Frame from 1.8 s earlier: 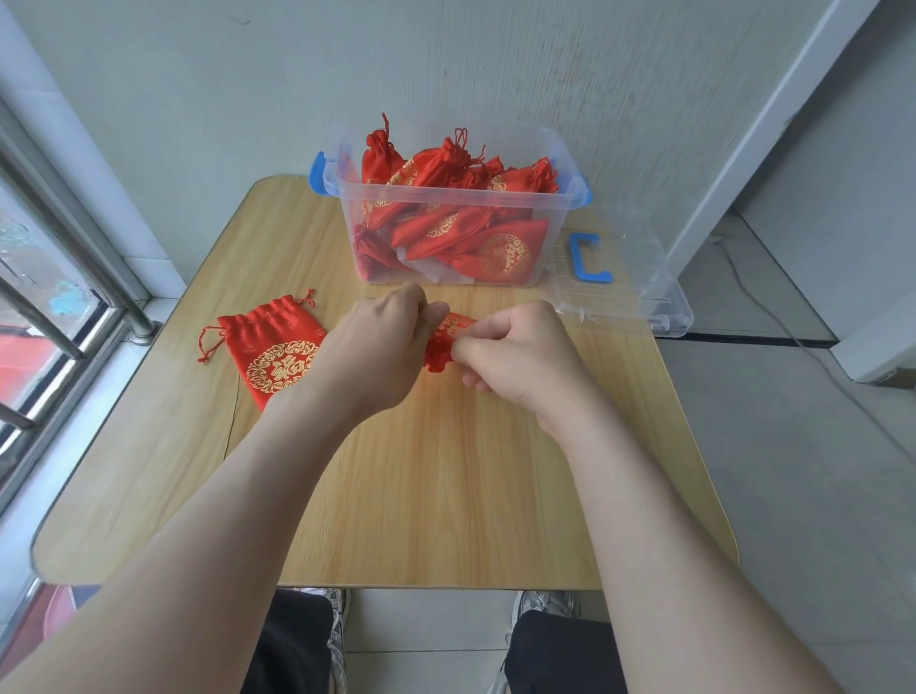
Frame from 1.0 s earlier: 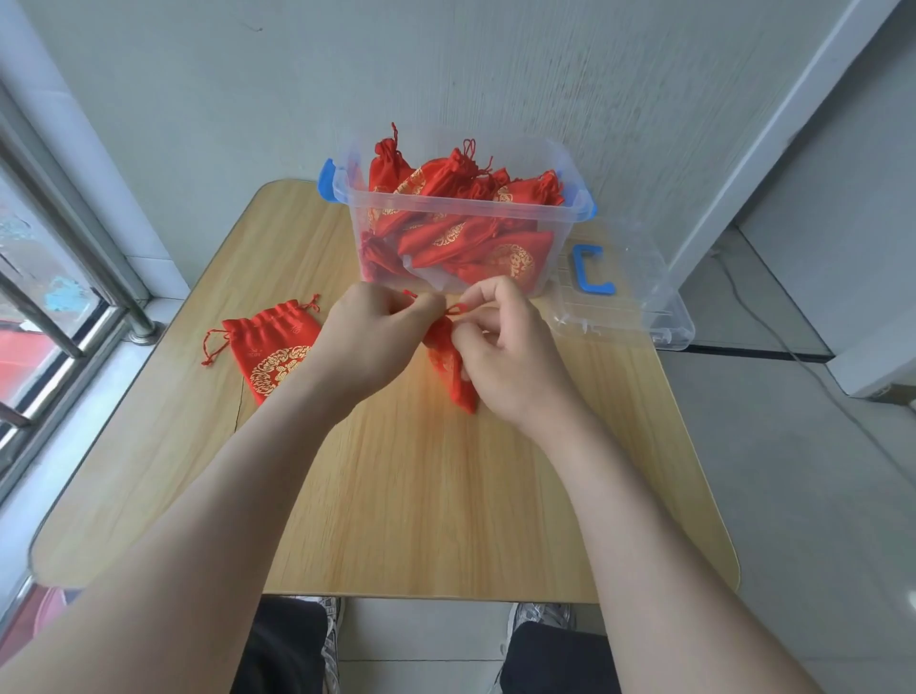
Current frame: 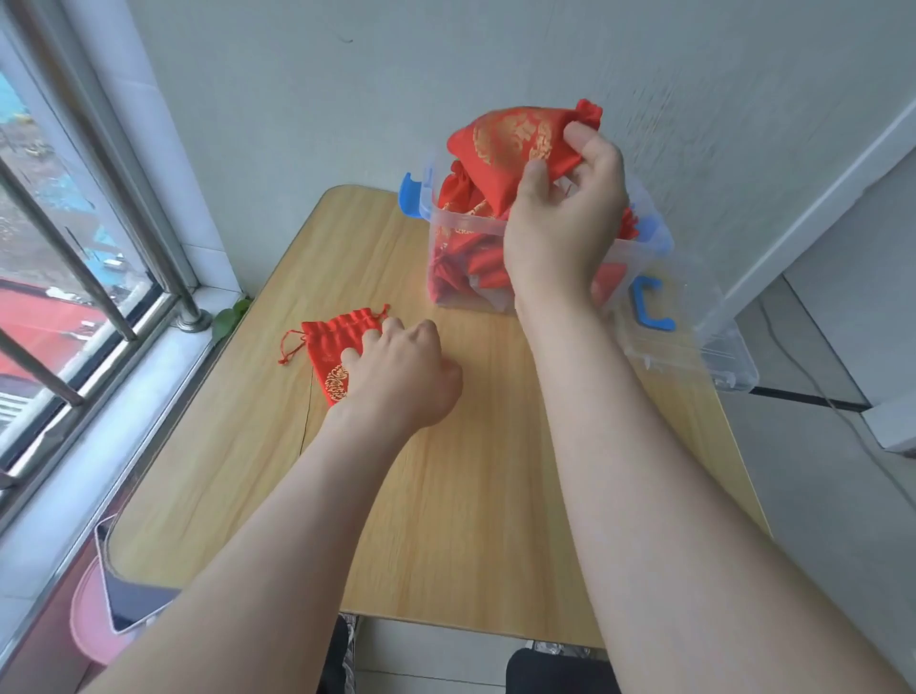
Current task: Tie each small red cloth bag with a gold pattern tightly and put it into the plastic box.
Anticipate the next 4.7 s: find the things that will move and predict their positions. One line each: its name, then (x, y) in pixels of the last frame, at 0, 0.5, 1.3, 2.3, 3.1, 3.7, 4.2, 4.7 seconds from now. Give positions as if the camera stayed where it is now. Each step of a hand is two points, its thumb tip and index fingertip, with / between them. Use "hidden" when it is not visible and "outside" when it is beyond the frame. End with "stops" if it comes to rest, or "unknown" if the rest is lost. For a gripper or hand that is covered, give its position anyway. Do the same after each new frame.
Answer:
red drawstring bag with gold pattern: (515, 147) (492, 188) stops
red drawstring bag with gold pattern: (341, 358) (431, 390) (462, 422) (533, 343) (514, 330) (518, 363) (504, 381) (488, 406)
left hand: (444, 364)/(427, 347) (397, 348)/(394, 328) (477, 337)/(490, 329) (464, 302)/(482, 298) (423, 288)/(426, 275) (439, 310)/(449, 289) (474, 317)/(477, 307) (487, 350)/(494, 354)
right hand: (541, 169)/(571, 142) (502, 232)/(492, 223) (515, 392)/(511, 368) (601, 293)/(591, 283) (630, 298)/(614, 299) (604, 321)/(590, 330) (572, 329)/(555, 348) (520, 376)/(517, 399)

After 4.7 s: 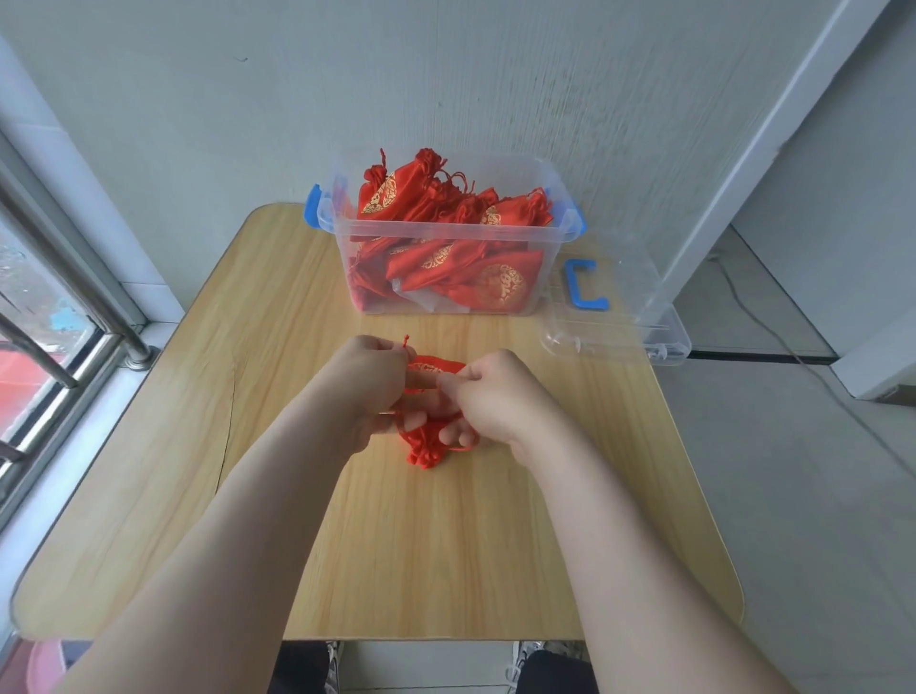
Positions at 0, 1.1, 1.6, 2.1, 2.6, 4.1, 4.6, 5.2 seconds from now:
red drawstring bag with gold pattern: (428, 408) (431, 404) (432, 403) (424, 406) (430, 392) (445, 373) (443, 384) (455, 372)
left hand: (404, 352)/(415, 355) (434, 357)/(438, 378) (444, 356)/(442, 378) (435, 364)/(439, 376) (427, 383)/(422, 355) (386, 402)/(386, 365) (435, 414)/(424, 419) (402, 403)/(410, 412)
right hand: (442, 374)/(444, 398) (447, 333)/(441, 329) (459, 335)/(450, 320) (434, 371)/(430, 346) (463, 362)/(446, 362) (499, 414)/(490, 380) (477, 402)/(451, 401) (460, 379)/(482, 404)

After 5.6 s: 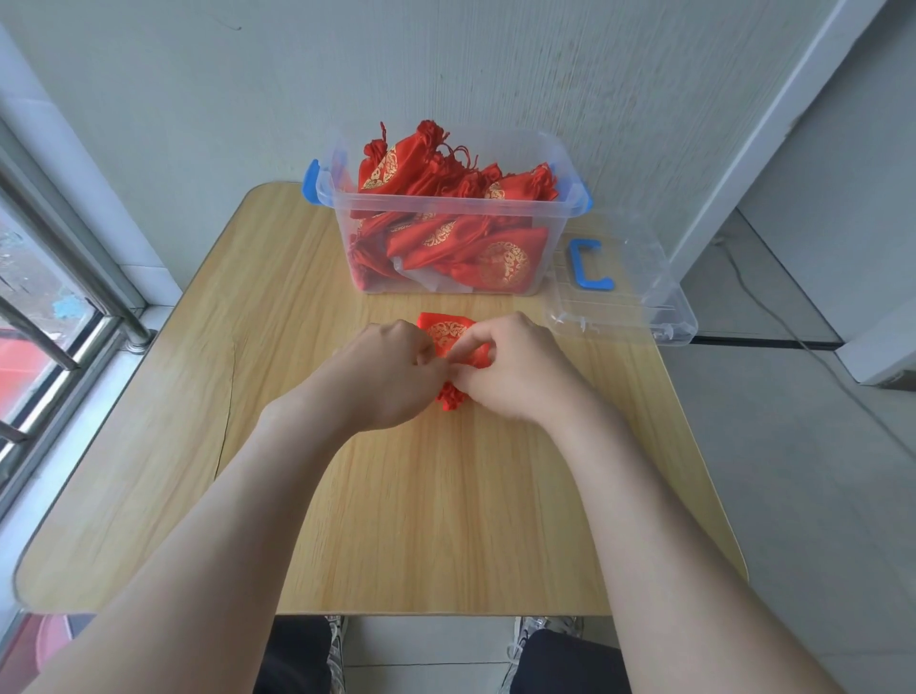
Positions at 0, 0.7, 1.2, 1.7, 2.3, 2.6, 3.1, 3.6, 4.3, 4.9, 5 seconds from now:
red drawstring bag with gold pattern: (448, 351) (454, 350) (457, 372) (456, 379) (470, 371) (457, 362) (451, 375) (456, 371) (433, 353) (442, 349) (441, 348)
left hand: (433, 359)/(426, 387) (429, 322)/(436, 344) (425, 330)/(441, 356) (437, 318)/(441, 355) (458, 349)/(461, 360) (441, 358)/(442, 371) (427, 390)/(429, 410) (440, 378)/(442, 394) (425, 367)/(435, 373) (438, 362)/(429, 338) (432, 357)/(433, 338)
right hand: (450, 365)/(447, 367) (443, 342)/(456, 326) (455, 331)/(440, 336) (443, 339)/(448, 345) (467, 326)/(477, 344) (481, 323)/(462, 344) (455, 331)/(446, 327) (462, 331)/(463, 301) (437, 365)/(418, 356) (450, 355)/(437, 360) (458, 356)/(440, 363)

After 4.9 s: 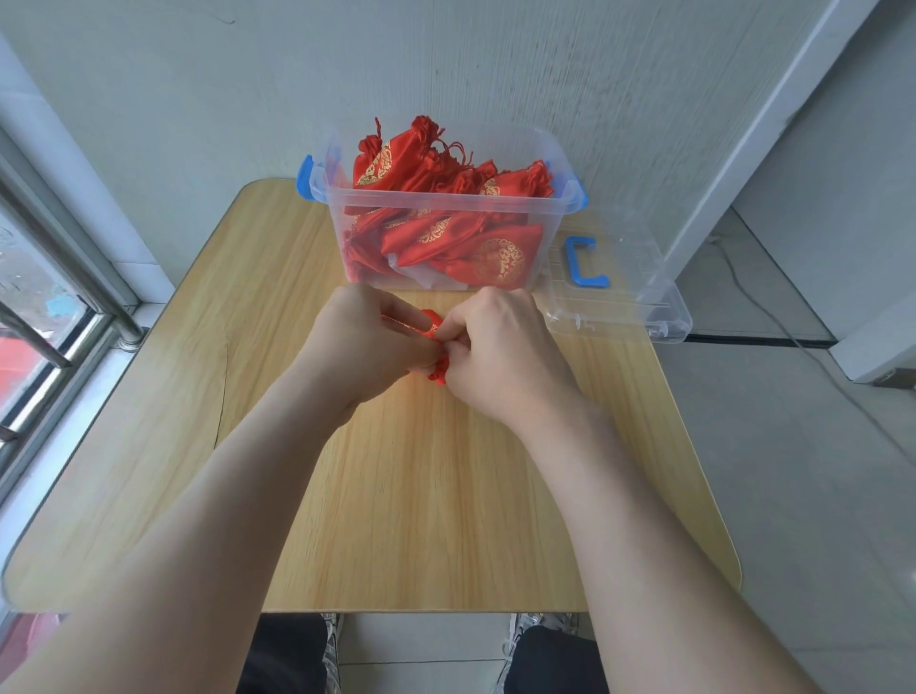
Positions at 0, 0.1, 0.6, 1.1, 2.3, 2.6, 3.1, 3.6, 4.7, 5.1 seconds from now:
red drawstring bag with gold pattern: (437, 346) (435, 344) (465, 316) (476, 300) (440, 358) (437, 341) (443, 349) (456, 345) (473, 168) (467, 170)
left hand: (432, 359)/(424, 335) (426, 354)/(427, 334) (434, 340)/(442, 318) (426, 317)/(432, 314) (435, 294)/(422, 343) (417, 296)/(404, 320) (397, 300)/(397, 302) (399, 313)/(437, 299) (401, 320)/(417, 307) (415, 337)/(426, 321)
right hand: (444, 351)/(432, 357) (452, 353)/(434, 360) (458, 352)/(451, 349) (444, 333)/(444, 328) (437, 342)/(439, 341) (436, 359)/(441, 321) (441, 354)/(446, 359) (460, 317)/(474, 333) (511, 198)/(507, 152) (490, 172)/(488, 185)

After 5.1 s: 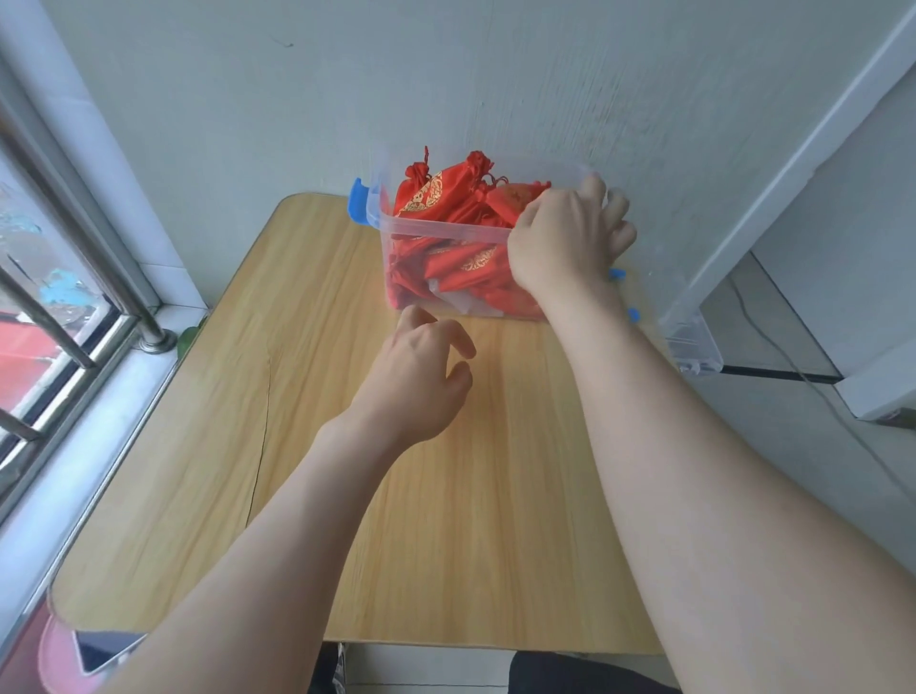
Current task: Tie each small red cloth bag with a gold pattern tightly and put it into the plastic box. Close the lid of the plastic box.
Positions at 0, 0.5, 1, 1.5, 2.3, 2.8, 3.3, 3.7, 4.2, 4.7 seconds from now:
clear plastic lid with blue handle: (651, 303) (651, 303) (647, 310) (690, 331) (518, 192) (522, 182) (502, 195) (507, 238) stops
clear plastic box with blue latches: (490, 246) (490, 246) (490, 246) (490, 246) (490, 246) (490, 246) (490, 253) (492, 299) stops
left hand: (460, 365)/(470, 349) (469, 373)/(480, 357) (487, 382)/(497, 367) (508, 384)/(520, 371) (403, 199)/(311, 209) (422, 189)/(368, 178) (391, 197)/(374, 222) (352, 228)/(335, 279) (360, 238)/(377, 266) (339, 226)/(373, 267)
right hand: (542, 209)/(536, 220) (535, 249)/(545, 223) (573, 359)/(602, 346) (639, 328)/(663, 335) (612, 329)/(603, 292) (641, 257)/(634, 216) (589, 249)/(593, 225) (646, 268)/(661, 267) (641, 277)/(618, 258) (627, 255)/(638, 226)

